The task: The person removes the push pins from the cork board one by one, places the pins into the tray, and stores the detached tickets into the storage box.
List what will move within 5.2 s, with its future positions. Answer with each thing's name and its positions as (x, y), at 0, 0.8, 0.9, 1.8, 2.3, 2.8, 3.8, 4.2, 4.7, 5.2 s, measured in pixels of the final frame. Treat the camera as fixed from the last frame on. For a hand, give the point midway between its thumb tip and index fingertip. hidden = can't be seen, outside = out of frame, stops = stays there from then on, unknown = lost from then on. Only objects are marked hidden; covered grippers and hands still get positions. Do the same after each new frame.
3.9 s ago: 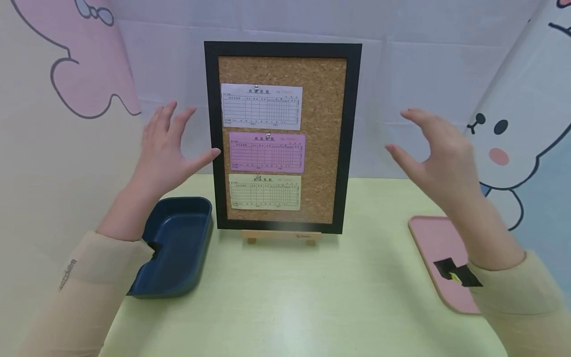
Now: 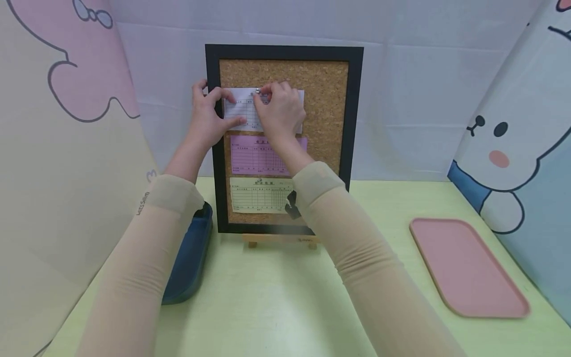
metal push pin: (258, 91) (258, 91) (259, 91) (258, 90) (257, 91) (258, 91) (258, 90) (258, 90) (265, 90) (279, 83)
left hand: (237, 109) (230, 110) (233, 115) (230, 113) (229, 113) (229, 112) (230, 113) (229, 113) (230, 112) (224, 107)
right hand: (258, 93) (258, 92) (258, 92) (258, 91) (258, 91) (258, 91) (259, 91) (259, 90) (266, 90) (281, 83)

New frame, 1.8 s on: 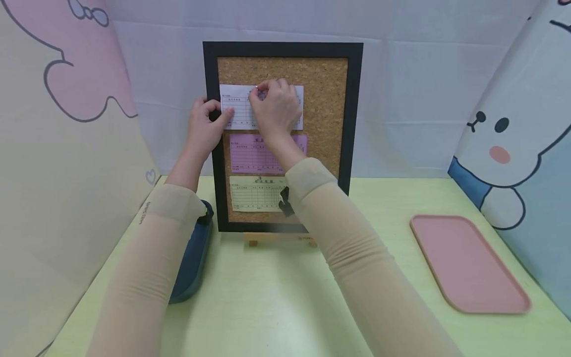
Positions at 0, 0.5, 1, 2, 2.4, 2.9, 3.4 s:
metal push pin: (257, 88) (256, 88) (257, 88) (256, 88) (257, 88) (263, 87) (278, 80)
right hand: (256, 88) (256, 88) (256, 89) (257, 89) (257, 88) (264, 88) (279, 80)

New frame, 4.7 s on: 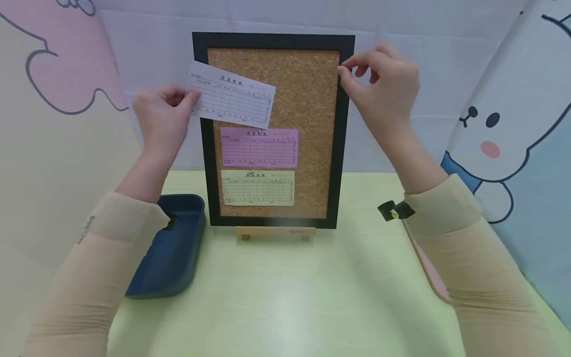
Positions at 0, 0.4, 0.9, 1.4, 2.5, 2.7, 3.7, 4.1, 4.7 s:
white ticket: (232, 96) (223, 97) (209, 112) (200, 128) (182, 180) (176, 189) (168, 224) (169, 237) (167, 245)
metal push pin: (339, 66) (364, 73) (396, 94) (426, 117) (440, 187) (440, 199) (442, 229) (440, 234) (438, 237)
left hand: (195, 88) (184, 89) (167, 104) (150, 125) (132, 165) (131, 170) (149, 201) (158, 212) (166, 219)
right hand: (344, 62) (368, 69) (402, 91) (431, 115) (443, 190) (443, 202) (442, 231) (440, 235) (439, 239)

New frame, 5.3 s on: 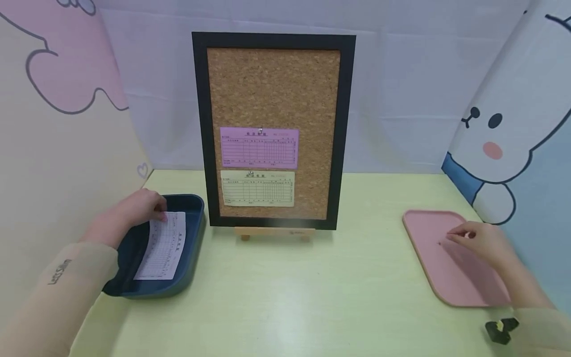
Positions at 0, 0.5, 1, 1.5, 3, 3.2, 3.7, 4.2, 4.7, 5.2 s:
left hand: (166, 219) (170, 199) (176, 180) (183, 171) (216, 144) (220, 141) (224, 138) (225, 140) (225, 142) (226, 145)
right hand: (446, 236) (447, 225) (450, 206) (439, 192) (335, 170) (321, 168) (293, 159) (273, 152) (268, 139) (264, 133)

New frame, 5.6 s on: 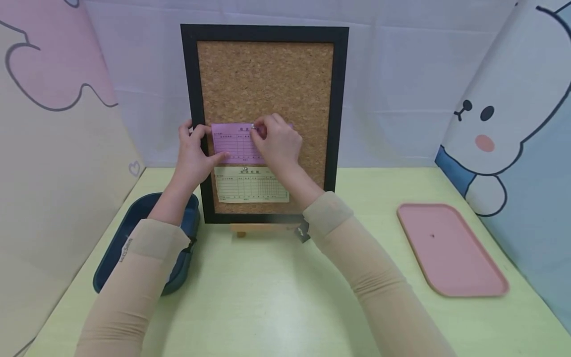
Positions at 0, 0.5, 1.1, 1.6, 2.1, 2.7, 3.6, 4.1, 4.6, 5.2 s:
pink ticket: (251, 144) (250, 144) (249, 144) (250, 144) (250, 144) (251, 144) (249, 139) (244, 139) stops
metal push pin: (253, 126) (253, 125) (253, 126) (253, 126) (253, 126) (253, 127) (256, 129) (264, 124) (286, 115) (325, 114)
left hand: (219, 144) (220, 144) (219, 144) (219, 145) (217, 142) (217, 142) (214, 139) (210, 138) stops
right hand: (253, 127) (255, 127) (254, 127) (252, 127) (254, 127) (254, 127) (257, 131) (265, 125) (289, 115) (329, 113)

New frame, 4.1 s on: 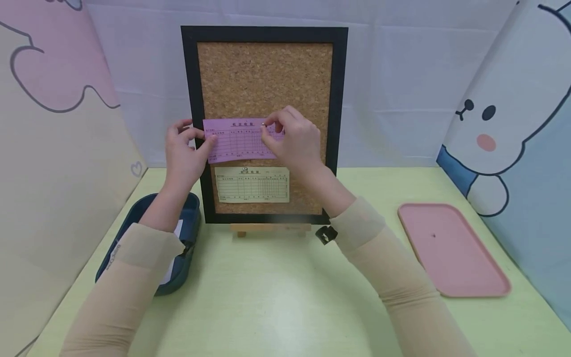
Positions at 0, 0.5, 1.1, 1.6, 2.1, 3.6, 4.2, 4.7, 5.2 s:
pink ticket: (244, 139) (243, 138) (241, 137) (234, 139) (228, 154) (177, 207) (164, 214) (158, 227) (156, 240)
metal push pin: (263, 124) (285, 116) (324, 114) (357, 125) (389, 142) (441, 190) (448, 205) (448, 215) (443, 229)
left hand: (210, 139) (209, 137) (205, 138) (198, 138) (187, 143) (156, 177) (149, 181) (151, 195) (152, 209)
right hand: (264, 125) (287, 116) (328, 114) (361, 122) (393, 140) (443, 194) (449, 209) (450, 217) (442, 230)

